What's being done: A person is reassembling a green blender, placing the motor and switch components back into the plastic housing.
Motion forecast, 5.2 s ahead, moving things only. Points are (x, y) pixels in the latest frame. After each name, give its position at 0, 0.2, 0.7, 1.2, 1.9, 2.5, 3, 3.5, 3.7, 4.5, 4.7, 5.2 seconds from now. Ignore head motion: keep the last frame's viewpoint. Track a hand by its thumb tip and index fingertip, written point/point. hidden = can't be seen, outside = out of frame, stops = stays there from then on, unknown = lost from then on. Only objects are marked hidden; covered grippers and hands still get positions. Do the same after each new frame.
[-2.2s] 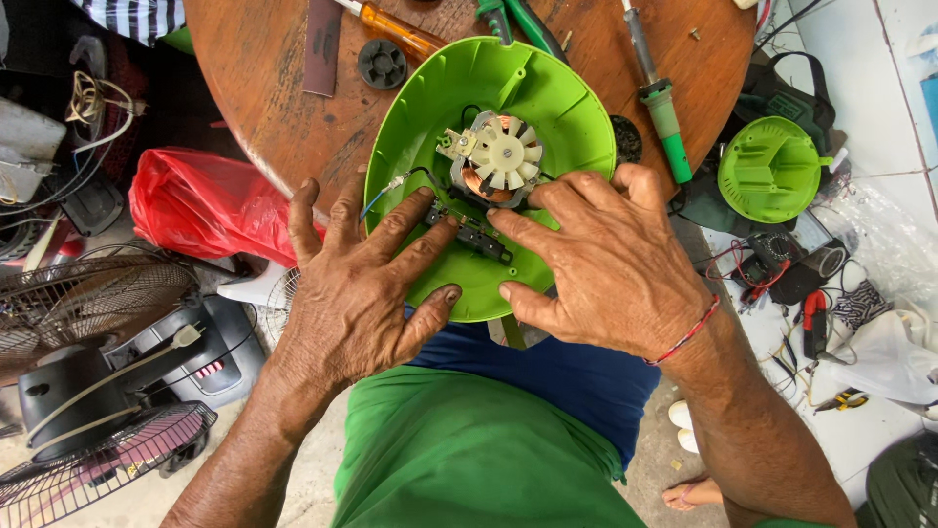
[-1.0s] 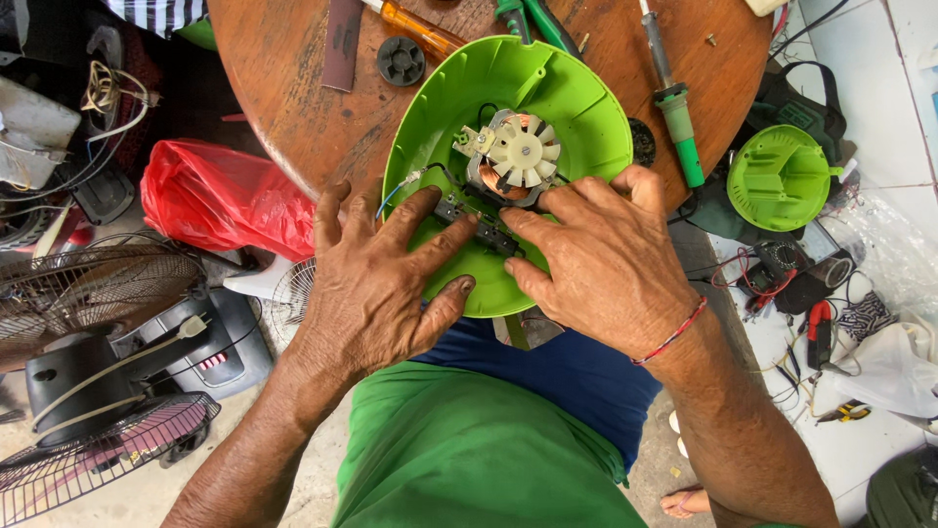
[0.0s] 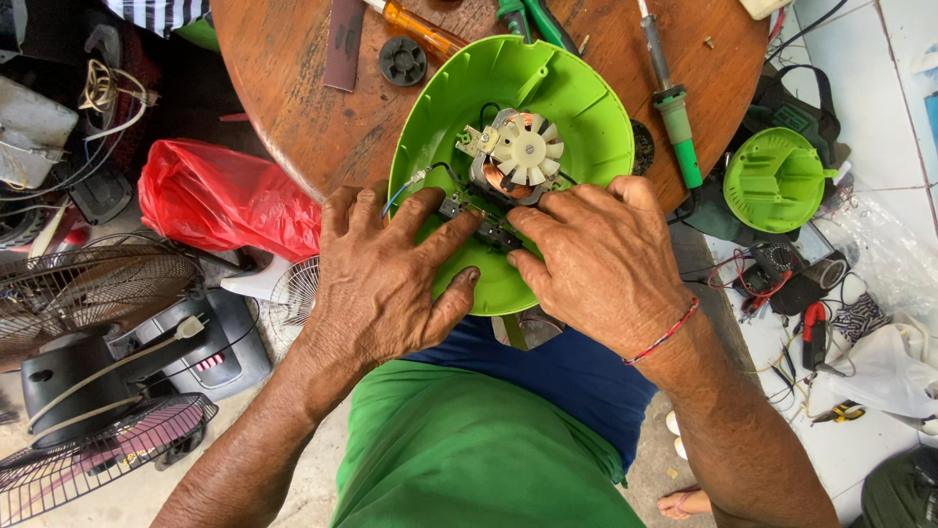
green blender housing with motor and switch: (510, 173) (511, 172) (511, 173) (514, 171) (516, 175) (513, 178) (513, 175) (514, 175) (514, 176) (517, 176) (522, 174) (528, 157)
left hand: (479, 273)/(476, 214) (480, 270)/(478, 215) (480, 255)/(467, 227) (455, 232)/(467, 221) (445, 231)/(467, 215) (447, 227)/(467, 213) (450, 222)/(467, 217) (454, 214)/(467, 213) (455, 215)/(467, 212) (452, 215)/(460, 217) (451, 214)/(465, 215) (470, 185)/(475, 187)
right hand: (514, 254)/(519, 221) (516, 256)/(521, 224) (541, 224)/(537, 209) (544, 217)/(531, 208) (537, 222)/(538, 217) (535, 232)/(533, 237) (611, 205)/(601, 196) (532, 235)/(538, 215) (515, 248)/(539, 217) (520, 236)/(531, 239) (520, 242)/(533, 231) (638, 157)/(653, 80)

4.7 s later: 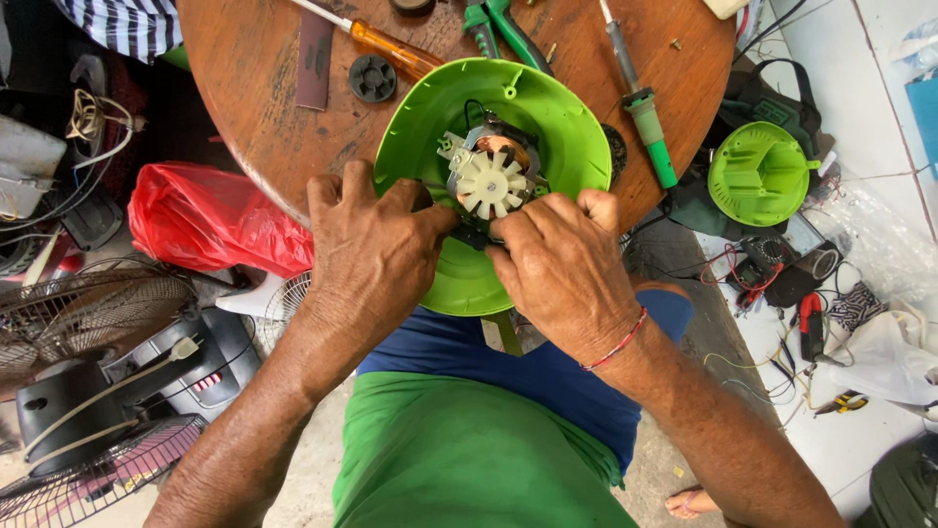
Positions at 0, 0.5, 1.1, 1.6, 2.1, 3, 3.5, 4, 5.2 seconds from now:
gray power cord with blue and brown wires: hidden hidden hidden hidden hidden hidden (352, 240) (316, 270) (342, 318)
left hand: (423, 226)/(437, 226) (439, 196)/(445, 198) (426, 215)/(436, 207) (456, 358)/(435, 210) (414, 293)/(430, 212) (418, 246)/(450, 225) (328, 301)/(281, 234) (296, 295)/(302, 255) (325, 324)/(324, 303)
right hand: (494, 250)/(504, 239) (603, 161)/(612, 86) (568, 180)/(594, 111) (516, 235)/(515, 210) (510, 227)/(503, 214) (516, 230)/(511, 207) (597, 258)/(596, 231) (549, 354)/(542, 334) (434, 427)/(423, 428)

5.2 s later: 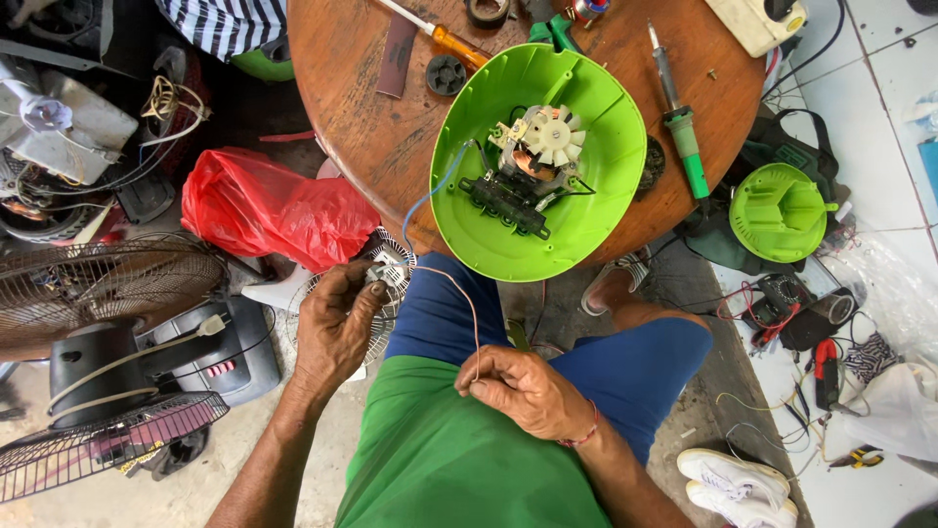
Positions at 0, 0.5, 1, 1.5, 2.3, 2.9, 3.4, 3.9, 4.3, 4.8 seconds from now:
gray power cord with blue and brown wires: (399, 274) (400, 262) (377, 245) (377, 193) (454, 106) (449, 115) stops
left hand: (377, 286)/(375, 269) (385, 279)/(389, 261) (381, 267)/(375, 251) (400, 228)/(410, 194) (482, 205)/(474, 187) (465, 197)/(466, 191) (468, 201)/(466, 186) (456, 187)/(462, 185) (452, 187)/(463, 183) (447, 192)/(463, 186)
right hand: (474, 384)/(461, 387) (499, 345)/(494, 340) (573, 200)/(580, 156) (537, 137)/(523, 119) (520, 145)/(514, 135) (499, 160)/(506, 164) stops

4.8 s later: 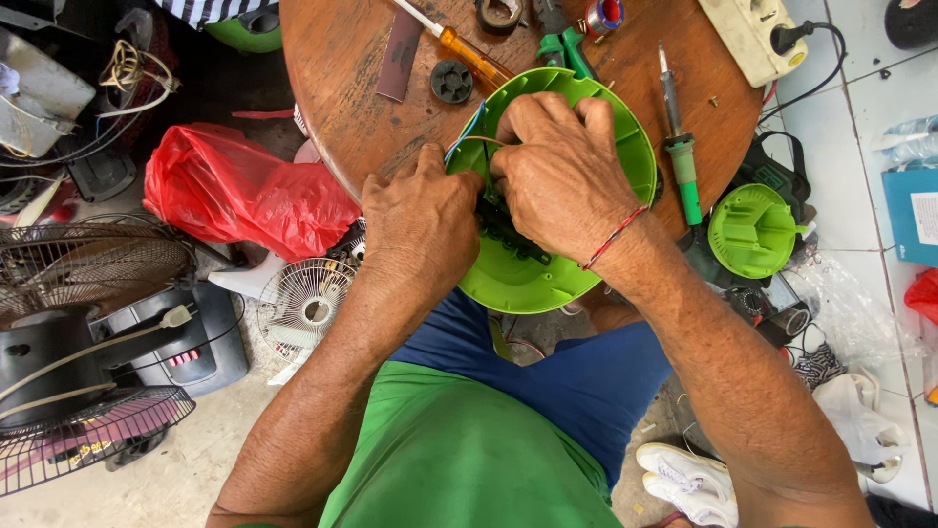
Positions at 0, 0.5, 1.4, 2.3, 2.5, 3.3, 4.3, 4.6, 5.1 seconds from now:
gray power cord with blue and brown wires: (460, 141) (464, 137) (382, 199) (369, 241) (346, 251) (348, 262) (426, 283) (517, 236) (517, 236)
left hand: (450, 213)/(465, 206) (453, 204)/(463, 211) (391, 227)/(383, 198) (388, 237)/(384, 220) (363, 250)/(362, 232) (356, 252)/(341, 209) (435, 269)/(394, 191) (463, 266)/(444, 159) (477, 195)/(506, 165)
right hand: (514, 182)/(513, 188) (518, 184)/(512, 186) (536, 145)/(522, 130) (504, 169)/(498, 153) (509, 168)/(500, 151) (564, 162)/(553, 148) (571, 296)/(597, 262) (507, 362)/(557, 271) (509, 323)/(554, 260)

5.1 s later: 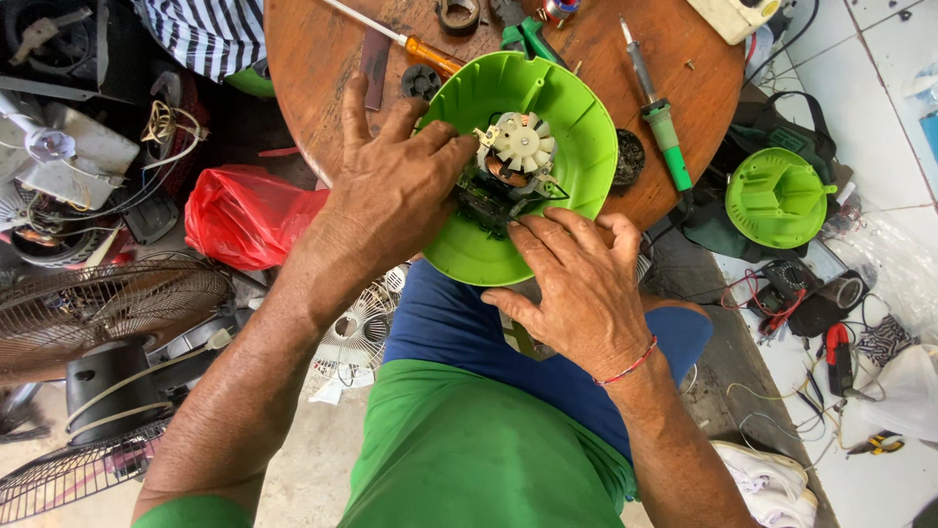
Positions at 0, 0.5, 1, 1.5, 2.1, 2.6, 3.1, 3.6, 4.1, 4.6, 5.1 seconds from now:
gray power cord with blue and brown wires: (391, 175) (391, 175) (391, 175) (395, 218) (340, 248) (326, 264) (330, 274) (310, 337) (507, 205) (534, 36) (524, 33)
left hand: (439, 180)/(462, 148) (448, 182)/(472, 137) (333, 252)/(328, 235) (366, 257)/(379, 257) (310, 322)/(308, 291) (329, 323)/(339, 306) (334, 347)/(326, 305) (347, 359)/(365, 274) (442, 196)/(463, 131) (478, 100)/(485, 92) (474, 93)/(483, 84)
right hand: (479, 296)/(515, 230) (484, 294)/(513, 228) (591, 324)/(598, 298) (510, 355)/(510, 336) (570, 283)/(587, 217) (517, 250)/(550, 216) (547, 304)/(549, 293) (440, 440)/(422, 399) (581, 239)/(560, 224) (560, 39)/(557, 35) (542, 29)/(545, 43)

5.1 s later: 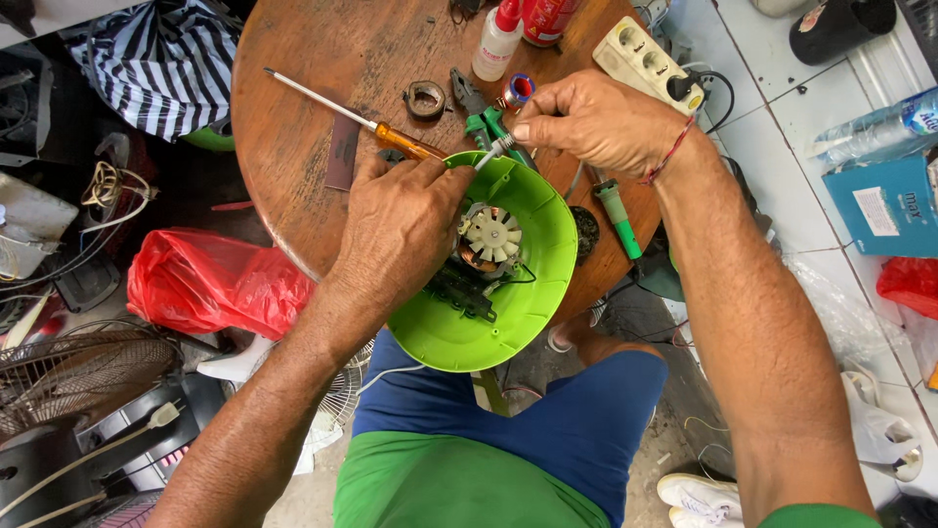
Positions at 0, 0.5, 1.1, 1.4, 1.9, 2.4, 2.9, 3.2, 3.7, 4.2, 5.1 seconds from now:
gray power cord with blue and brown wires: (501, 145) (498, 147) (505, 160) (499, 155) (498, 157) (497, 160) (493, 154) (423, 190) (448, 216) (464, 213) (477, 178)
left hand: (454, 191)/(462, 183) (458, 198)/(476, 164) (466, 206)/(484, 171) (462, 204)/(484, 171) (460, 216)/(485, 174) (463, 211)/(484, 178) (385, 185)/(394, 145) (398, 208)/(401, 168) (400, 222)/(413, 204) (408, 277)/(409, 268) (400, 287)/(406, 301)
right hand: (513, 132)/(516, 142) (529, 138)/(510, 143) (509, 158)/(511, 160) (505, 144)/(503, 145) (501, 144)/(498, 151) (500, 146)/(497, 155) (504, 148)/(491, 129) (462, 203)/(421, 155) (467, 232)/(446, 213) (473, 214)/(459, 204) (504, 242)/(492, 233)

